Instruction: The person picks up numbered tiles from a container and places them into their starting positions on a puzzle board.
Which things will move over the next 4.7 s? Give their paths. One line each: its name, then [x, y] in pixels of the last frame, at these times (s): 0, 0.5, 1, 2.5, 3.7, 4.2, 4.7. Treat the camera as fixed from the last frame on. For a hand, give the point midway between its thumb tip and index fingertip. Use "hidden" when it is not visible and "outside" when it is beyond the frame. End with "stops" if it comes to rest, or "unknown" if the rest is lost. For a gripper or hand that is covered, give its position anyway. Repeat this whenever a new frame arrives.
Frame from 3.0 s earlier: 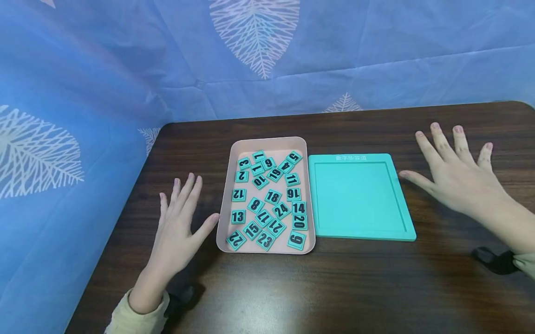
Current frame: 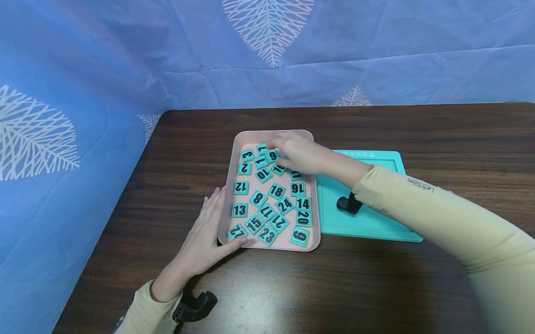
teal number 1 tile: [261, 161] [261, 161] [261, 161] [259, 161] [262, 152] [281, 149] [294, 150]
right hand: [277, 156] [270, 160] [267, 160] [265, 163] [268, 155] [283, 152] [296, 154]

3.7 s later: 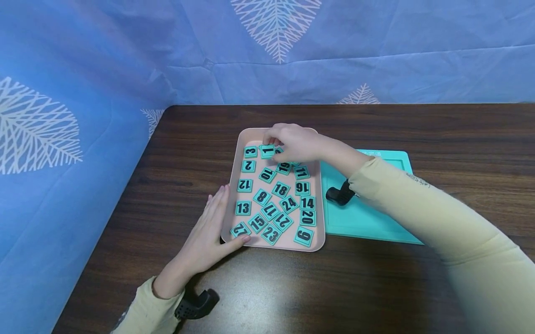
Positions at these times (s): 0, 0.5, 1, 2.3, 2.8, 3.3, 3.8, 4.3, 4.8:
teal number 1 tile: [267, 150] [287, 147] [301, 148] [331, 147] [337, 156] [336, 160] stops
right hand: [274, 153] [289, 150] [302, 153] [334, 146] [343, 152] [342, 153] [340, 157] stops

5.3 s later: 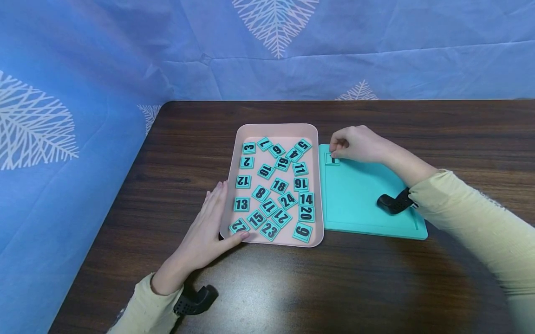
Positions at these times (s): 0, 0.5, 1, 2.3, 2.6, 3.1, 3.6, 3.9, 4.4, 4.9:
right hand: [338, 154] [338, 154] [338, 154] [290, 131] [267, 137] [252, 151] [254, 159] [251, 162] [255, 165] [259, 162]

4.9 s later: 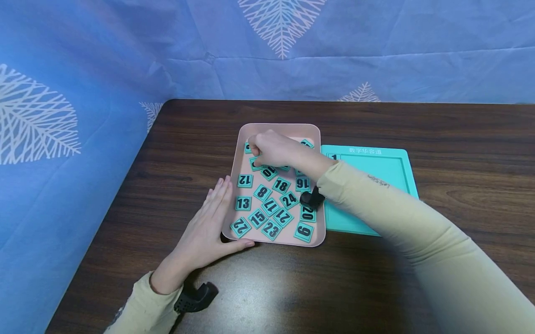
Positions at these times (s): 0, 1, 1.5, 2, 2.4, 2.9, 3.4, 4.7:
teal number 2 tile: [257, 163] [278, 146] [298, 151] [324, 149] [339, 148] [347, 154] [350, 159] [349, 159]
right hand: [262, 161] [282, 140] [307, 145] [332, 143] [347, 143] [354, 149] [358, 153] [357, 154]

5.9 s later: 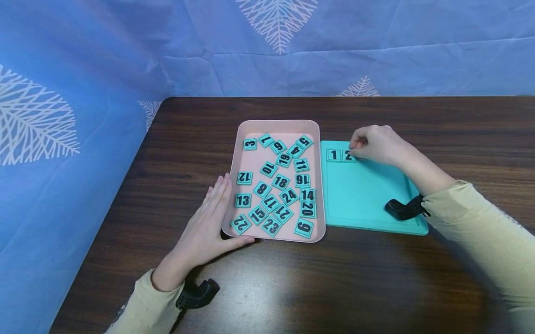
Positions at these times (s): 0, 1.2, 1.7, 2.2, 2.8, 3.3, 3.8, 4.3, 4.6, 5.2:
teal number 3 tile: [250, 144] [250, 144] [250, 144] [250, 144] [249, 146] [250, 146] [254, 149] [262, 153] [281, 150] [321, 147]
right hand: [357, 151] [295, 123] [264, 133] [255, 139] [257, 146] [259, 148] [261, 142] [272, 145] [291, 144] [331, 139]

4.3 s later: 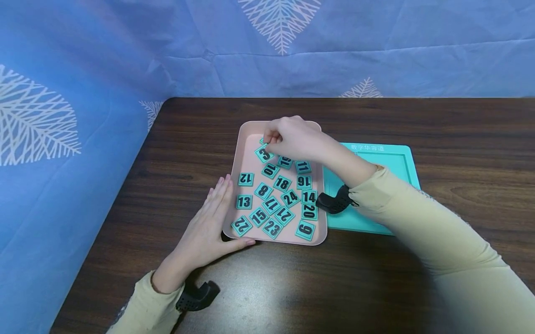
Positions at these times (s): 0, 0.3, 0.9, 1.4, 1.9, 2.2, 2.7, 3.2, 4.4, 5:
teal number 3 tile: [264, 154] [283, 152] [323, 149] [359, 150] [370, 155] [370, 156] [367, 157] stops
right hand: [274, 147] [293, 145] [334, 141] [368, 141] [380, 145] [380, 146] [377, 150] [376, 151] [359, 141] [322, 132]

